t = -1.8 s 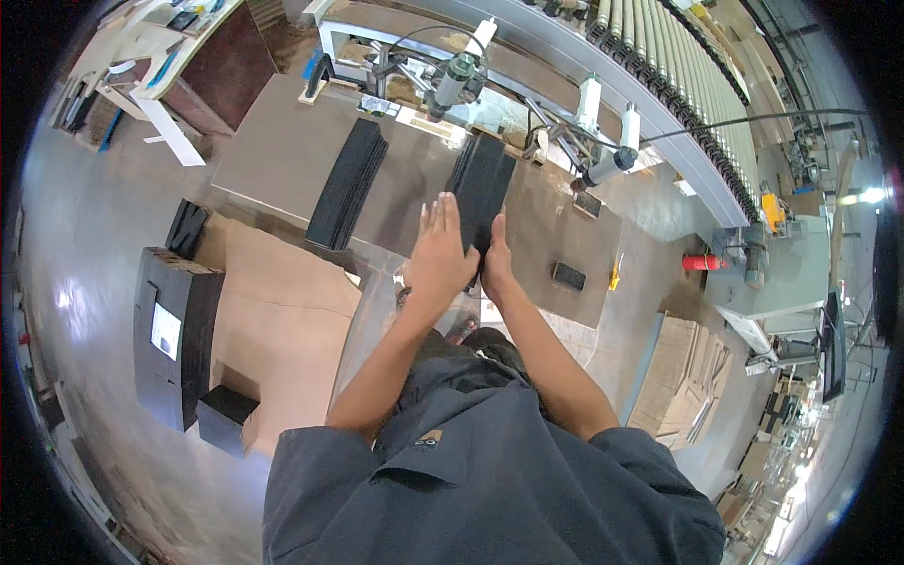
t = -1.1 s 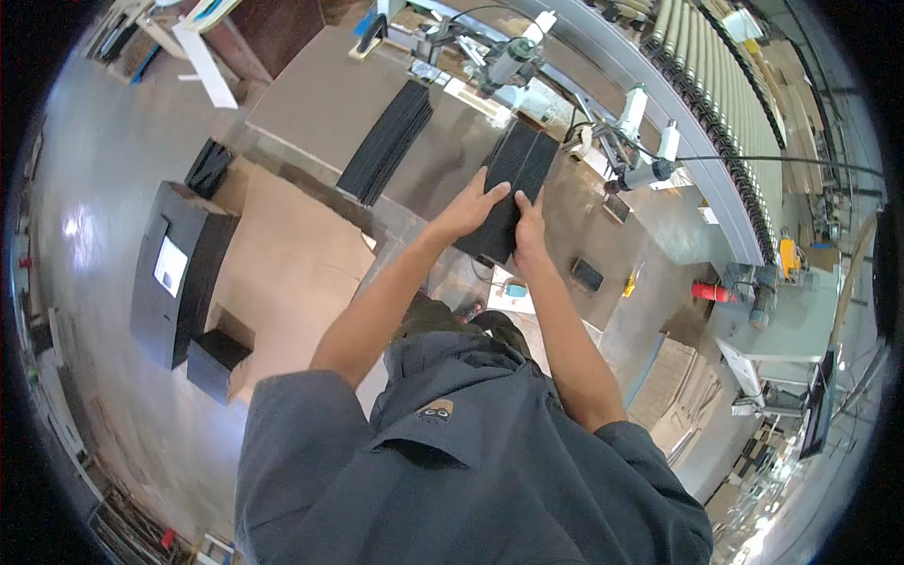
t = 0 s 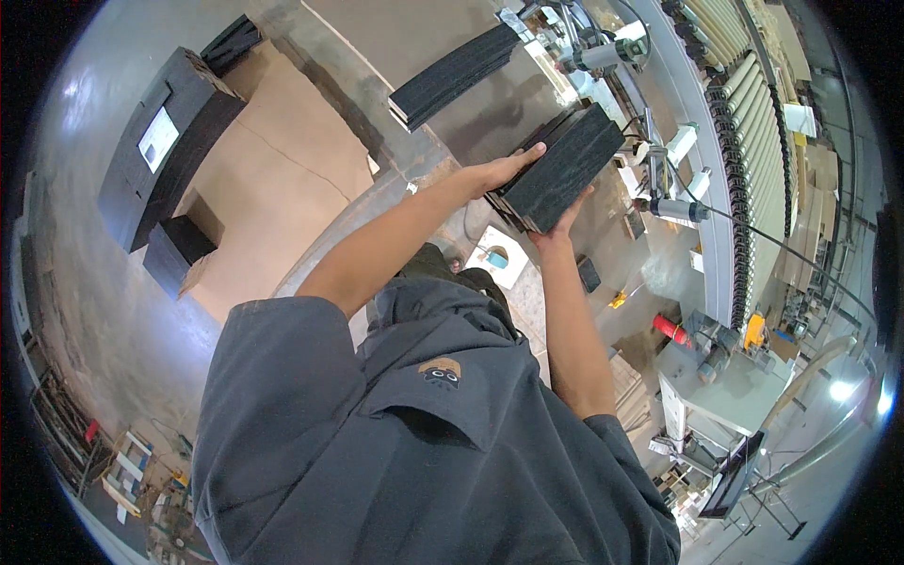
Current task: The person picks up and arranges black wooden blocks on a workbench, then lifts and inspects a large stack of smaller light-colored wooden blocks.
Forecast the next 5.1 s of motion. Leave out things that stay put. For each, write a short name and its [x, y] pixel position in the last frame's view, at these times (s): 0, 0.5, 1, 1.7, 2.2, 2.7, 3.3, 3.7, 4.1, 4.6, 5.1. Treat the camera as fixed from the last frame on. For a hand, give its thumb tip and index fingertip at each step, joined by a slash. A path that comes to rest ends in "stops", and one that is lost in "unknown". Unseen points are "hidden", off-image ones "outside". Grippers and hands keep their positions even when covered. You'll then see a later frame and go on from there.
large stack of black wooden slats with drilled ends: [558, 169] [542, 198] [539, 195] [532, 192] [544, 190] [516, 189] [526, 186] [550, 190] stops
black wooden slat: hidden hidden hidden hidden hidden hidden hidden hidden hidden [512, 166] [477, 117]
left hand: [544, 145]/[538, 171] [515, 185]/[497, 188] [508, 176]/[499, 181] [497, 173]/[503, 198] [521, 201]/[508, 171] [474, 177]/[462, 178] [484, 206]/[479, 189] [520, 212]/[514, 179] [534, 221]/[510, 164] [503, 161]/[498, 156] [471, 107]/[463, 106]
right hand: [595, 185]/[551, 160] [572, 216]/[534, 194] [573, 215]/[524, 190] [555, 220]/[507, 191] [529, 204]/[540, 199] [526, 222]/[500, 216] [527, 215]/[515, 202] [541, 210]/[540, 204] [555, 222]/[543, 211] [523, 207]/[536, 204] [515, 196]/[551, 191]

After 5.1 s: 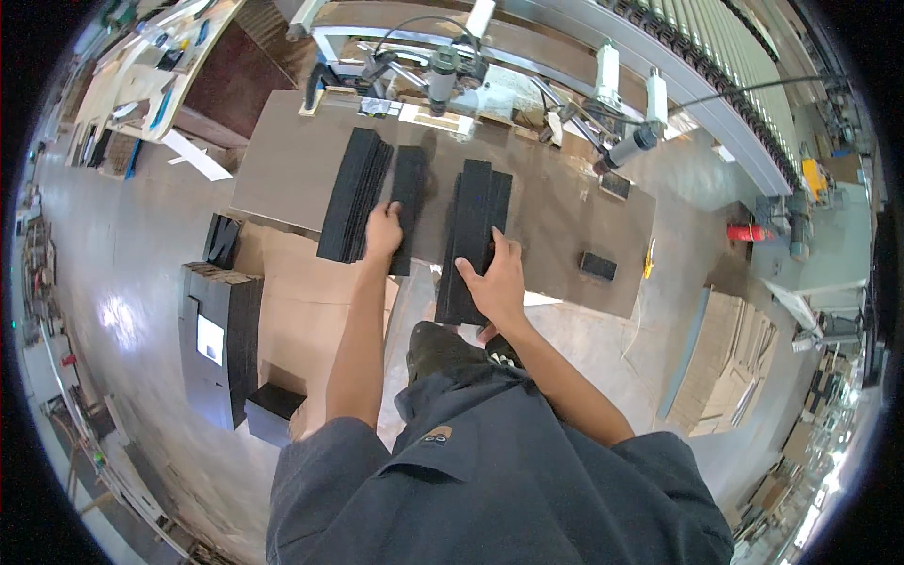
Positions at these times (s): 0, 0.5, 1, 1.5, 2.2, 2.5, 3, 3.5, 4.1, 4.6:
large stack of black wooden slats with drilled ends: [475, 240] [482, 239] [475, 248] [475, 249] [475, 249] [474, 251] [476, 260] [479, 260] [508, 196] [506, 222]
small bunch of black wooden slats: hidden hidden [420, 196] [438, 201] [437, 217] stops
left hand: [395, 202]/[393, 203] [475, 244]/[431, 208] [430, 244]/[391, 210] [443, 233]/[421, 204] [450, 262]/[444, 255] [457, 278]/[448, 266] [449, 297]/[438, 279] [456, 305]/[446, 274] [483, 285]/[479, 228] [475, 285]/[483, 258]
right hand: [461, 261]/[495, 229] [518, 252]/[520, 239] [510, 245]/[510, 240] [489, 253]/[493, 242] [496, 257]/[485, 253] [485, 268]/[486, 249] [484, 299]/[488, 278] [492, 294]/[489, 276] [521, 272]/[546, 199] [532, 289]/[560, 209]

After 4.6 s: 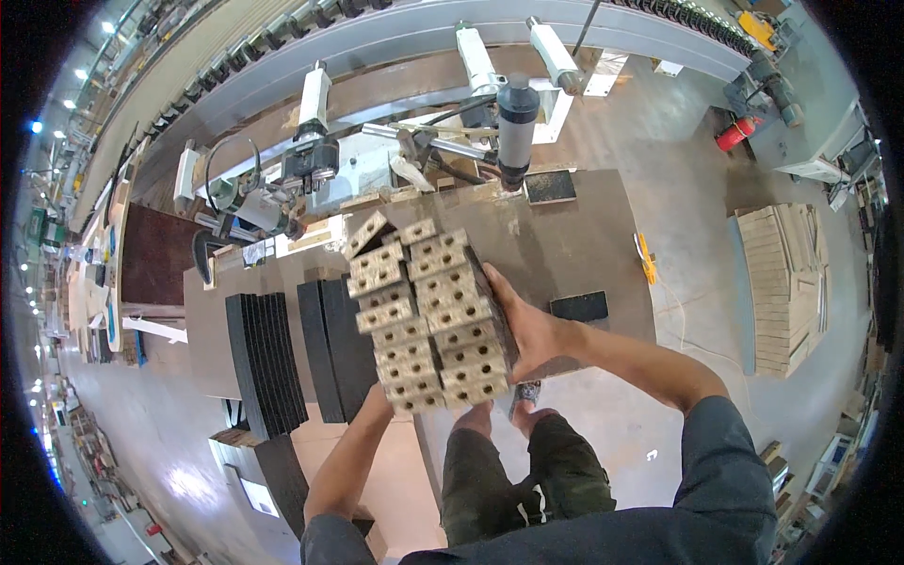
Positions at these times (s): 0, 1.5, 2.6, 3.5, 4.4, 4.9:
large stack of black wooden slats with drilled ends: [431, 318] [494, 339] [496, 341] [489, 362] [481, 353] [484, 354]
black wooden slat: [369, 236] [480, 231] [497, 219] [486, 260] [459, 236] [405, 221]
black wooden slat: [415, 233] [488, 262] [489, 258] [484, 279] [452, 258] [427, 249]
left hand: [450, 390]/[450, 353] [473, 394]/[443, 302] [473, 387]/[443, 305] [458, 395]/[414, 319] [439, 241]/[448, 240] [399, 238]/[412, 222]
right hand: [499, 385]/[488, 266] [537, 325]/[501, 281] [529, 294]/[487, 259] [534, 304]/[485, 273] [533, 295]/[469, 265] [526, 288]/[468, 264]

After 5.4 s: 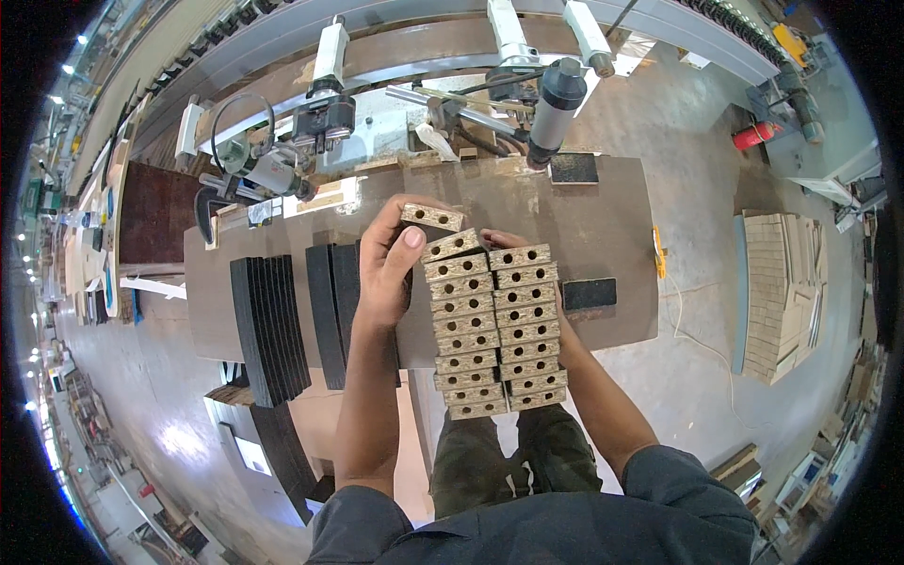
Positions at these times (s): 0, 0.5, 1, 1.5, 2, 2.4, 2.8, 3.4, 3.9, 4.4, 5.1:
large stack of black wooden slats with drilled ends: [497, 328] [498, 323] [495, 320] [494, 303] [497, 307] [491, 317] [495, 321] [489, 318] [500, 324] [493, 324] [502, 326]
black wooden slat: [431, 220] [427, 219] [423, 218] [419, 201] [422, 195] [421, 193] [466, 187] [295, 270] [339, 305] [323, 322] [323, 322]
black wooden slat: [452, 246] [446, 242] [434, 242] [435, 223] [438, 218] [462, 210] [466, 185] [466, 185] [466, 185] [416, 168] [381, 263]
left hand: [413, 227]/[441, 211] [416, 221]/[442, 210] [417, 212]/[442, 199] [422, 195]/[444, 192] [427, 190]/[449, 183] [453, 216]/[452, 177] [497, 218]/[483, 184] [326, 262]/[285, 240] [380, 257]/[341, 239] [419, 192]/[406, 159] [489, 388]/[427, 257]
right hand: [550, 275]/[490, 237] [585, 318]/[507, 224] [572, 405]/[513, 237] [471, 399]/[477, 241] [467, 406]/[470, 253] [467, 408]/[472, 264] [473, 407]/[479, 268] [467, 405]/[475, 264] [470, 406]/[480, 269] [467, 403]/[475, 270] [469, 409]/[485, 281]

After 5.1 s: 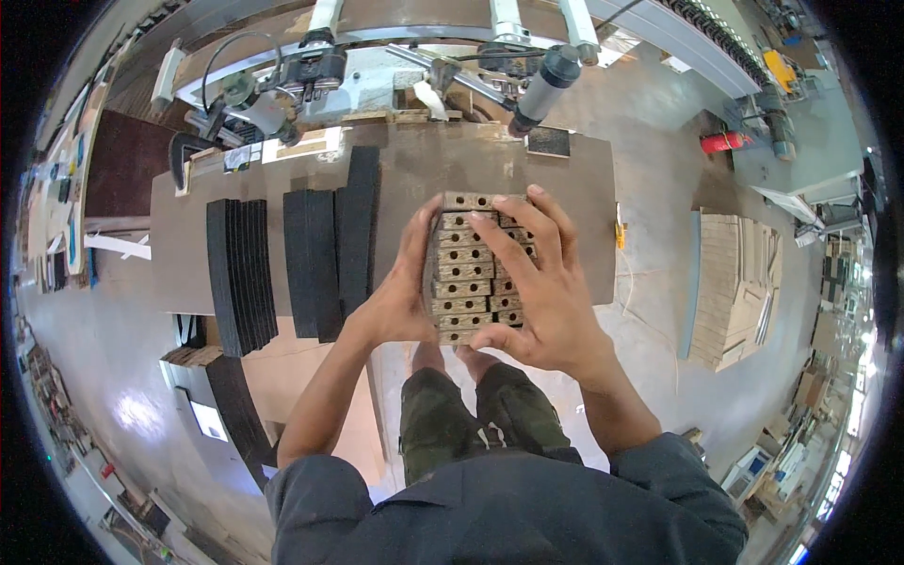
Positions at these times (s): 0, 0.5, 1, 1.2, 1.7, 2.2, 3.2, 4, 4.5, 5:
large stack of black wooden slats with drilled ends: [486, 268] [488, 279] [436, 294] [422, 301] [412, 260] [427, 190] [442, 204] [424, 214] [356, 331] [310, 467]
left hand: [463, 333]/[417, 201] [457, 338]/[426, 220] [417, 347]/[402, 263] [418, 338]/[406, 265] [415, 325]/[413, 271] [388, 271]/[383, 228] [483, 181]/[405, 183] [478, 200]/[404, 209] [301, 306]/[315, 313] [298, 484]/[304, 454]
right hand: [459, 340]/[480, 221] [600, 343]/[543, 194] [484, 370]/[526, 230] [484, 337]/[497, 218] [483, 315]/[513, 194] [458, 274]/[506, 136] [486, 219]/[398, 195] [474, 228]/[396, 213] [379, 336]/[367, 307] [303, 483]/[299, 439]

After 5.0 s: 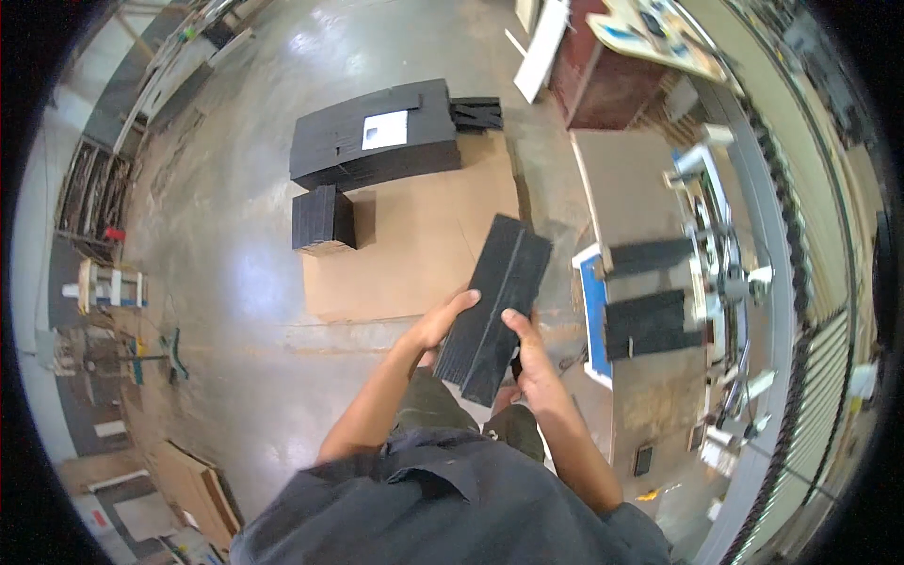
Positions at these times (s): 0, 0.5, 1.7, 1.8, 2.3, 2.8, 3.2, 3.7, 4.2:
large stack of black wooden slats with drilled ends: [494, 309] [381, 261] [388, 240] [389, 239] [376, 240] [376, 241] [378, 244] [380, 250] [389, 226]
left hand: [475, 294]/[485, 294] [341, 244]/[362, 253] [364, 217]/[371, 228] [366, 219]/[372, 232] [358, 253]/[350, 258] [343, 263]/[354, 255] [343, 249]/[353, 244] [351, 250]/[357, 243] [380, 282]/[388, 287]
right hand: [504, 313]/[515, 295] [354, 236]/[379, 238] [375, 221]/[389, 224] [374, 223]/[389, 225] [363, 213]/[372, 217] [397, 207]/[411, 208] [431, 240]/[438, 235] [441, 243]/[445, 238] [465, 230]/[469, 227]

